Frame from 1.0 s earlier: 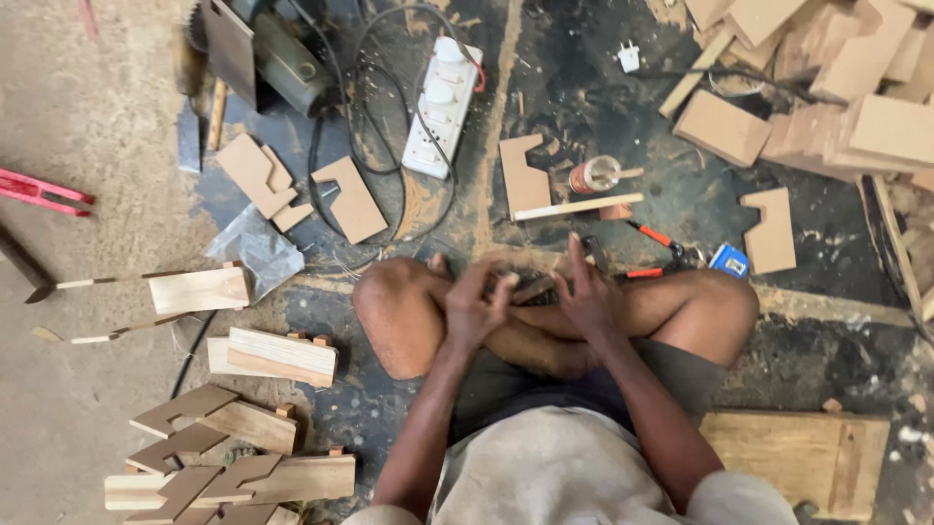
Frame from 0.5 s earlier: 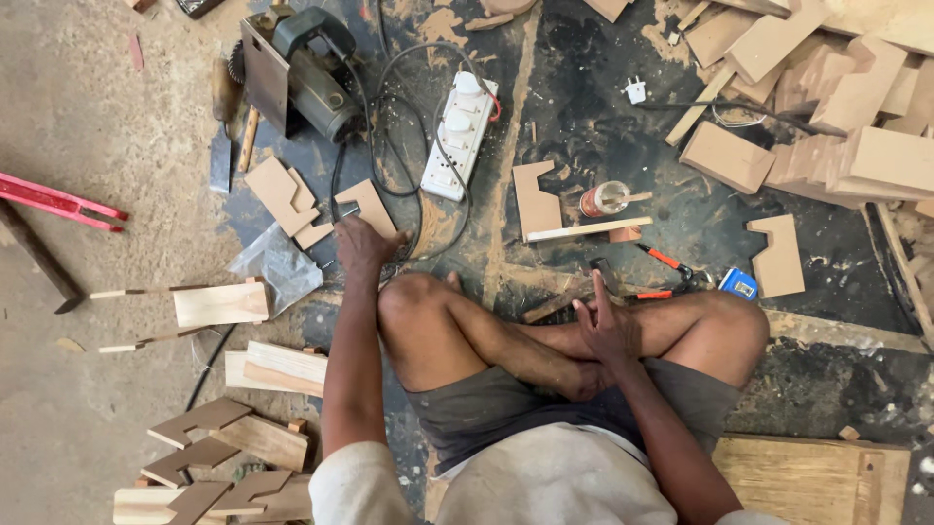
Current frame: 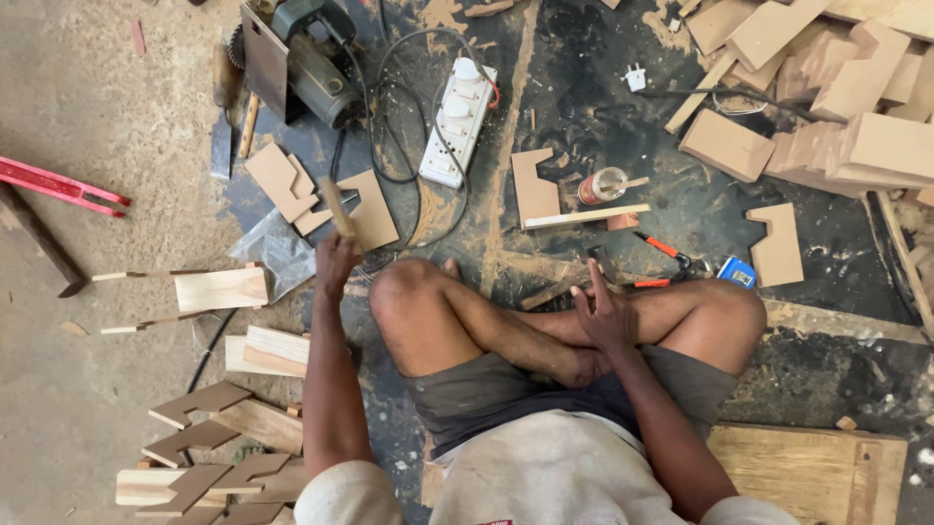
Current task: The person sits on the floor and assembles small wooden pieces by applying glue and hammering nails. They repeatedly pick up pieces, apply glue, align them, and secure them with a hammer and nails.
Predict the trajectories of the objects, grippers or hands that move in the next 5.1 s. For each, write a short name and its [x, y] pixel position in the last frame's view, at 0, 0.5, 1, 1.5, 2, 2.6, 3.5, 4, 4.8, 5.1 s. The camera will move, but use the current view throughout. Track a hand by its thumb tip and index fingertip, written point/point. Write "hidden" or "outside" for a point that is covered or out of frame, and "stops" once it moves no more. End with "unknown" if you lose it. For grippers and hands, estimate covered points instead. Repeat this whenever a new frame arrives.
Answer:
notched brown MDF piece: [336, 209] [338, 202] [363, 201] [363, 210] stops
notched brown MDF piece: [778, 245] [778, 245] [778, 245] [771, 246] [764, 243] [784, 256] [796, 255] [793, 247] [791, 251] [794, 257]
left hand: [356, 231]/[360, 229] [340, 226]/[336, 230] [383, 225]/[375, 217] [377, 252]/[368, 239] [389, 253]/[377, 234] [385, 250]/[369, 232] [439, 332]/[389, 314] [400, 357]/[377, 348] [474, 362]/[467, 339] [469, 363]/[460, 341]
right hand: [575, 292]/[592, 260] [572, 293]/[587, 262] [598, 287]/[622, 260] [741, 263]/[835, 232] [734, 267]/[817, 224] [743, 274]/[837, 254] [725, 260]/[778, 231] [727, 253]/[765, 229] [737, 265]/[770, 246] [734, 269]/[765, 247]

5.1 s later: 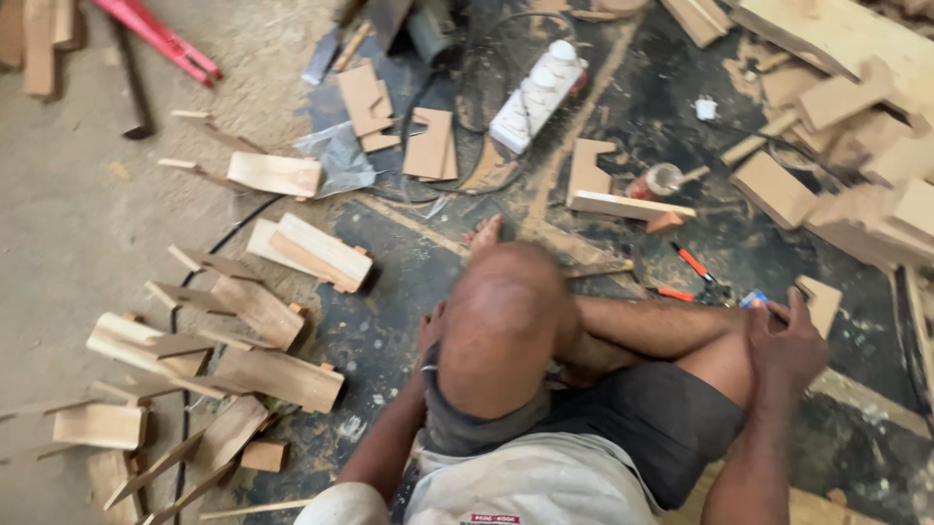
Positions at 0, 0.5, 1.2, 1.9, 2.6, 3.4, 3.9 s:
notched brown MDF piece: [819, 305] [817, 311] [803, 321] [793, 328] [558, 188] [586, 182] [575, 177]
left hand: [472, 335]/[470, 313] [452, 304]/[447, 291] [565, 264]/[574, 250] [631, 317]/[636, 284] [549, 207]/[544, 200] [576, 193]/[574, 181] [566, 190]/[565, 177]
right hand: [758, 305]/[792, 293] [803, 319]/[835, 309] [760, 323]/[854, 324] [828, 361]/[802, 318] [638, 229]/[646, 206] [631, 221]/[666, 186] [647, 206]/[688, 176]

